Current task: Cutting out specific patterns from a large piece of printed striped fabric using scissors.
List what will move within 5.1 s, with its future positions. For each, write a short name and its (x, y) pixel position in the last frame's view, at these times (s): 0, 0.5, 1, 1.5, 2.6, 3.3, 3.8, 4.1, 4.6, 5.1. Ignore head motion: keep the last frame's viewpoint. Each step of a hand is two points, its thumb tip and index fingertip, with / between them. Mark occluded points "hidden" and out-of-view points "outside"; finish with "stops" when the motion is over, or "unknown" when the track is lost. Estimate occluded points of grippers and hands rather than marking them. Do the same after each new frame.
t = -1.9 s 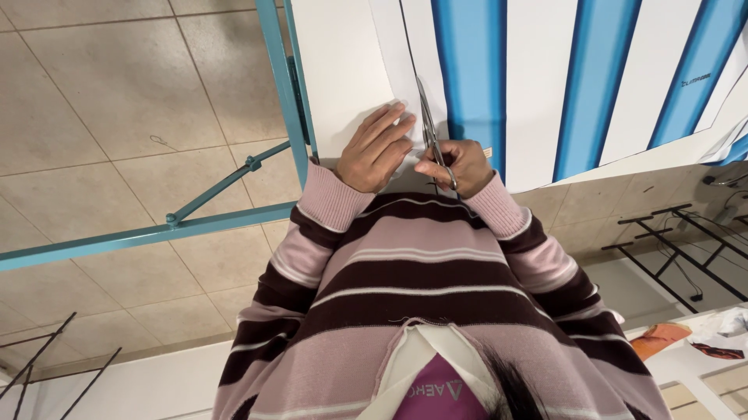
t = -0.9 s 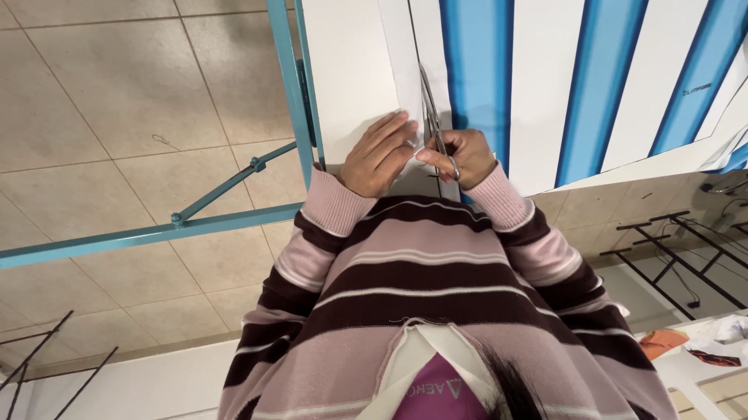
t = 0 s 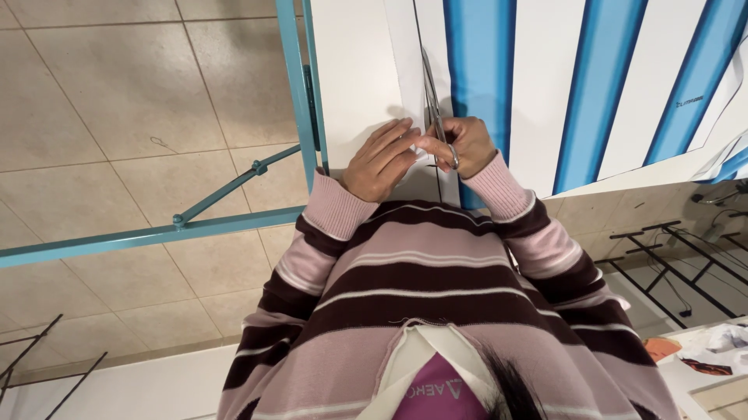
metal scissors: (436, 115) (435, 94) (433, 91) (431, 70) (430, 49) (432, 30) (433, 29) (432, 20) (440, 61) (535, 154)
blue and white striped jersey panel: (581, 82) (581, 82) (581, 82) (581, 82) (581, 82) (581, 82) (581, 82) (581, 82) (581, 82) (646, 109)
white fabric offcut: (408, 64) (408, 64) (408, 64) (408, 64) (408, 64) (408, 64) (408, 64) (408, 64) (385, 92) (395, 48)
left hand: (411, 159)/(413, 152) (410, 160)/(410, 155) (410, 159)/(412, 153) (411, 160)/(411, 152) (413, 159)/(412, 155) (419, 162)/(420, 158) (421, 165)/(421, 161) (420, 170)/(422, 165) (318, 146)/(296, 127) (397, 236)/(393, 218)
right hand: (418, 141)/(431, 149) (416, 120)/(428, 133) (415, 117)/(431, 131) (412, 97)/(428, 114) (410, 76)/(427, 94) (408, 53)/(423, 72) (408, 56)/(427, 75) (406, 45)/(425, 67) (417, 92)/(429, 99) (508, 153)/(552, 137)

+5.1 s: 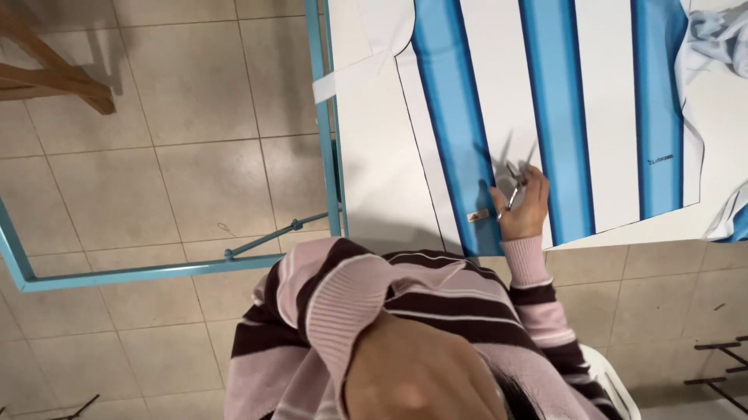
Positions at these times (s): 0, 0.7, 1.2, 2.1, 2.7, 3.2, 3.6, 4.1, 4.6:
metal scissors: (515, 187) (594, 221) (622, 202) (611, 46) (486, 229) (463, 192) stops
blue and white striped jersey panel: (552, 103) (547, 88) (544, 117) (524, 84) (533, 101) stops
white fabric offcut: (368, 61) (328, 110) (352, 138) (413, 140) stops
left hand: (379, 205)/(374, 184) (408, 112)/(408, 61) (404, 182)/(388, 148) (424, 99)/(420, 60) (436, 192)/(439, 158) (437, 185)/(438, 150) stops
right hand: (492, 188)/(526, 170) (568, 219)/(597, 211) (601, 200)/(619, 201) (591, 40)/(630, 21) (477, 248)/(477, 245) (449, 203)/(450, 211) (445, 200)/(450, 211) (447, 207)/(454, 215) (456, 207)/(459, 216)

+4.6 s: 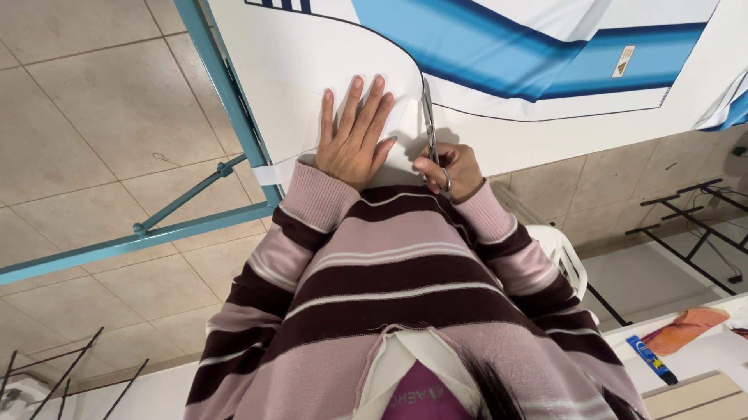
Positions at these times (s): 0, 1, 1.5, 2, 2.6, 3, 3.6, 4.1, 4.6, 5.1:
metal scissors: (431, 138) (446, 128) (454, 120) (460, 114) (458, 102) (461, 89) (468, 83) (462, 75) (463, 68) (458, 61)
blue and white striped jersey panel: (514, 41) (514, 41) (514, 41) (514, 41) outside outside outside stops
white fabric offcut: (344, 91) (344, 91) (344, 91) (344, 91) (344, 73) (347, 68) (345, 66) (338, 62) (335, 65) (344, 63)
left hand: (392, 135)/(387, 91) (395, 138)/(390, 92) (397, 140)/(394, 99) (398, 141)/(395, 98) (410, 101)/(409, 87) (410, 106)/(413, 89) (412, 100)/(413, 92) (414, 101)/(414, 95) (415, 102)/(416, 94) (418, 103)/(419, 99)
right hand: (416, 161)/(421, 169) (430, 154)/(442, 158) (445, 152)/(454, 154) (450, 149)/(462, 146) (456, 142)/(467, 138) (457, 131)/(467, 125) (469, 129)/(485, 116) (465, 119)/(476, 109) (466, 113)/(479, 99) (466, 109)/(482, 96)

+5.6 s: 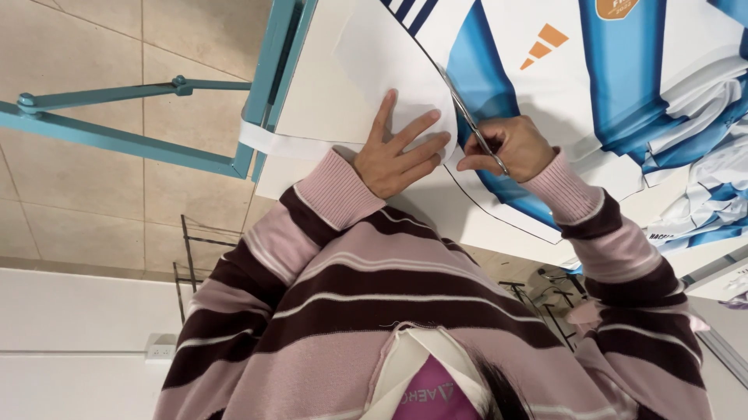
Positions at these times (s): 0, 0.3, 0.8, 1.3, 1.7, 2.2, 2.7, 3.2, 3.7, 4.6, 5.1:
metal scissors: (472, 124) (477, 122) (471, 104) (474, 100) (468, 92) (467, 85) (461, 75) (465, 70) (445, 56) (438, 42) (435, 34)
white fabric offcut: (404, 91) (406, 89) (405, 87) (404, 83) (406, 80) (404, 76) (404, 75) (405, 73) (403, 70) stops
right hand: (459, 166)/(472, 160) (464, 165)/(482, 159) (461, 154)/(475, 145) (466, 149)/(482, 139) (458, 142)/(472, 132) (459, 134)/(476, 125) (450, 125)/(465, 113) (454, 122)/(474, 113) (435, 113)/(452, 97) (429, 100)/(452, 92) (426, 86)/(443, 82)

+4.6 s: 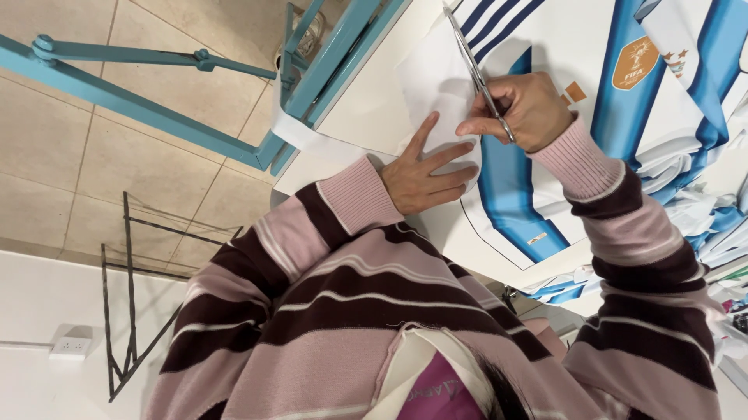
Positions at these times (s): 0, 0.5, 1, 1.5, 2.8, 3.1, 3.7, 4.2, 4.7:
metal scissors: (479, 79) (478, 72) (587, 172) (393, 246) hidden (420, 251) (534, 220) (613, 174) (593, 194)
blue and white striped jersey panel: (610, 125) (610, 125) (610, 125) (610, 125) (610, 125) (610, 125) (604, 190) (556, 169) (564, 182)
white fabric offcut: (441, 96) (439, 99) (387, 163) (384, 228) hidden hidden hidden hidden hidden
left hand: (457, 186)/(458, 184) (454, 187)/(456, 184) (384, 151)/(386, 135) (377, 227)/(408, 235) (500, 195)/(537, 187) (523, 189)/(546, 164) (491, 190)/(496, 184) (480, 137)/(493, 110) (472, 147)/(457, 128)
right hand: (462, 130)/(481, 126) (461, 117)/(474, 115) (529, 185)/(537, 185) (372, 241)/(381, 231) (472, 288)/(474, 278) (422, 247)/(422, 245) (522, 225)/(544, 217) (593, 176)/(605, 179) (570, 192)/(588, 203)

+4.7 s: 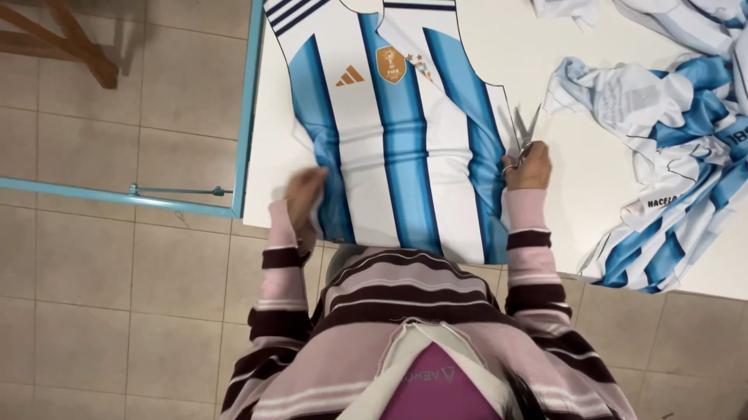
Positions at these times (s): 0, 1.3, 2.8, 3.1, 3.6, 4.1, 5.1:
metal scissors: (524, 142) (646, 237) (476, 239) (480, 194) (450, 190) (482, 246) (602, 301)
blue and white striped jersey panel: (397, 140) (360, 178) (427, 180) (414, 198) (414, 165) (437, 204) (630, 286)
left hand: (323, 172)/(320, 171) (188, 48)/(179, 48) (349, 212)/(351, 205) (358, 181)/(356, 169) (409, 220)/(416, 178) (429, 185)/(444, 177) (597, 157)/(652, 116)
right hand: (503, 159)/(526, 152) (622, 228)/(653, 232) (458, 252)/(468, 237) (459, 207)/(475, 194) (430, 200)/(447, 202) (461, 232)/(477, 239) (590, 288)/(589, 287)

